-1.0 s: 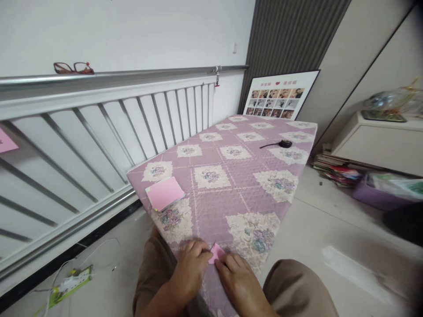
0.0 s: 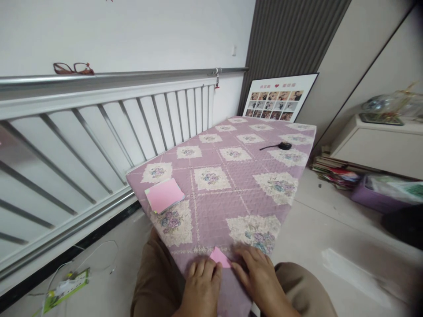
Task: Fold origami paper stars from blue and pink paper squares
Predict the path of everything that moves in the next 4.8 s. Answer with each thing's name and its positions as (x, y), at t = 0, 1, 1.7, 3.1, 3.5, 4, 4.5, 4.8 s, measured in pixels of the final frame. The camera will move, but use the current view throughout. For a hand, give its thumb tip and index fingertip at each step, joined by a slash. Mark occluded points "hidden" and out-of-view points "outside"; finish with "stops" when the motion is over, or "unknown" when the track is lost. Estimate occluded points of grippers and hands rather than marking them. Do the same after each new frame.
pink folded origami paper: (220, 258) (221, 258) (215, 256) (214, 261) (213, 259) (215, 253) (217, 242) (218, 246)
left hand: (221, 279)/(221, 264) (219, 279)/(222, 263) (217, 278)/(221, 266) (206, 264)/(209, 266) (207, 266)/(210, 265) (208, 260)/(209, 263) (207, 254)/(208, 244) (215, 255)/(212, 249)
right hand: (233, 262)/(233, 253) (224, 240)/(224, 226) (223, 257)/(218, 263) (225, 268)/(216, 263) (222, 262)/(216, 263) (223, 260)/(218, 262) (223, 245)/(221, 250) (219, 247)/(219, 256)

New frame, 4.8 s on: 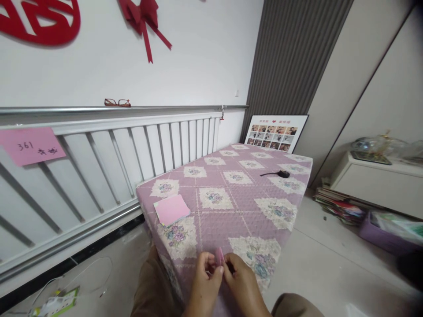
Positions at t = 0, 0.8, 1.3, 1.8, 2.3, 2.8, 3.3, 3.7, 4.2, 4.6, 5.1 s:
pink folded origami paper: (221, 258) (225, 265) (229, 265) (230, 264) (224, 272) (225, 275) (228, 278) (228, 278) (230, 288) (226, 294) (225, 295)
left hand: (219, 267)/(216, 261) (217, 271)/(222, 277) (219, 267)/(224, 265) (221, 267)/(222, 263) (219, 262)/(218, 265) (218, 262)/(218, 270) (220, 265)/(219, 272) (221, 266)/(219, 266) (226, 292)/(240, 286) (218, 294)/(228, 290) (215, 306)/(222, 299)
right hand: (222, 258)/(222, 268) (226, 268)/(222, 263) (228, 264)/(227, 273) (227, 267)/(223, 264) (223, 269)/(217, 266) (221, 270)/(218, 275) (222, 273)/(219, 278) (224, 275)/(219, 277) (224, 289)/(214, 289) (219, 293)/(215, 298) (222, 288)/(219, 298)

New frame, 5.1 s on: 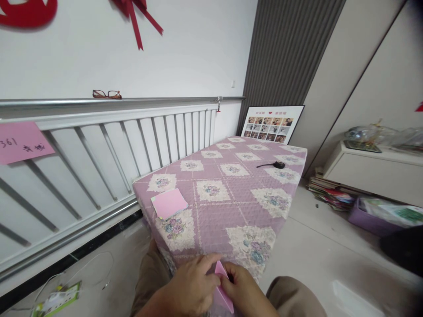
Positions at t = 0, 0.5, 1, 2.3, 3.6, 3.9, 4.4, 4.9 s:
pink folded origami paper: (222, 282) (222, 282) (222, 282) (223, 287) (218, 279) (218, 275) (218, 266) (218, 268)
left hand: (213, 292)/(219, 286) (220, 293)/(229, 283) (214, 290)/(221, 295) (224, 303)/(222, 297) (223, 300)/(231, 306) (221, 293)/(229, 293) (221, 278)/(215, 251) (221, 277)/(223, 272)
right hand: (219, 275)/(217, 284) (224, 279)/(217, 267) (223, 274)/(216, 261) (221, 304)/(220, 308) (218, 285)/(221, 288) (218, 274)/(222, 286) (221, 270)/(223, 276) (224, 271)/(228, 279)

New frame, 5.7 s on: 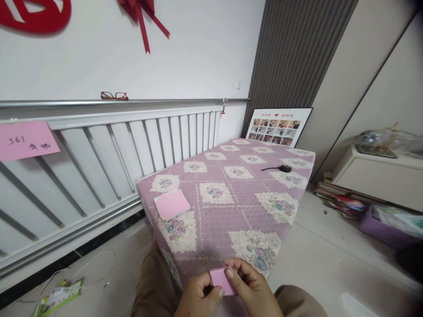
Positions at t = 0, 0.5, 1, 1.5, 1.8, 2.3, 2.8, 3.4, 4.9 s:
pink folded origami paper: (221, 281) (222, 280) (221, 282) (219, 278) (220, 274) (223, 272) (222, 266) stops
left hand: (224, 290)/(228, 286) (218, 283)/(219, 278) (211, 269)/(211, 278) (209, 264)/(209, 273) (221, 283)/(224, 285) (219, 283)/(218, 292) (206, 274)/(213, 274) (225, 288)/(226, 274) (221, 281)/(226, 275)
right hand: (226, 268)/(224, 272) (227, 266)/(229, 279) (225, 265)/(228, 281) (223, 261)/(228, 277) (224, 257)/(228, 272) (225, 254)/(229, 269) (223, 252)/(224, 259) (224, 251)/(223, 254) (217, 240)/(218, 228)

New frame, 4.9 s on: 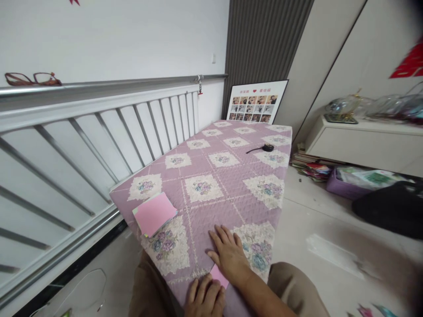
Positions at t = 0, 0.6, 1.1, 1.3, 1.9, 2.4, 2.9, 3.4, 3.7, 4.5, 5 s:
left hand: (220, 301)/(225, 290) (219, 301)/(224, 289) (222, 308)/(220, 286) (220, 310)/(220, 285) (210, 276)/(213, 270) (210, 277)/(213, 270) (211, 272)/(212, 274) (211, 272)/(212, 277) (211, 277)/(209, 280) (213, 284)/(210, 288) (212, 287)/(212, 287)
right hand: (210, 248)/(210, 231) (232, 300)/(220, 282) (231, 298)/(222, 285) (229, 282)/(224, 277) (229, 275)/(225, 273) (228, 274)/(225, 272) (227, 273)/(225, 275) (224, 272)/(224, 278) (226, 277)/(225, 282) (227, 280)/(227, 285) (228, 282)/(225, 284)

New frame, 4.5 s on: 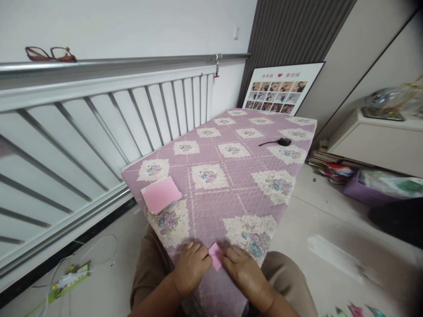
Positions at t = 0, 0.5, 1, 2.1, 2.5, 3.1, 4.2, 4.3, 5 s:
left hand: (210, 261)/(207, 264) (209, 264)/(209, 264) (213, 271)/(218, 259) (215, 271)/(214, 260) (214, 270)/(214, 256) (208, 266)/(208, 253) (206, 256)/(208, 250) (206, 256)/(208, 251) (210, 255)/(211, 257)
right hand: (223, 260)/(222, 264) (224, 261)/(221, 263) (222, 254)/(222, 246) (227, 260)/(222, 246) (224, 268)/(215, 257) (224, 278)/(215, 260) (223, 259)/(220, 247) (224, 259)/(220, 250) (220, 259)/(220, 262)

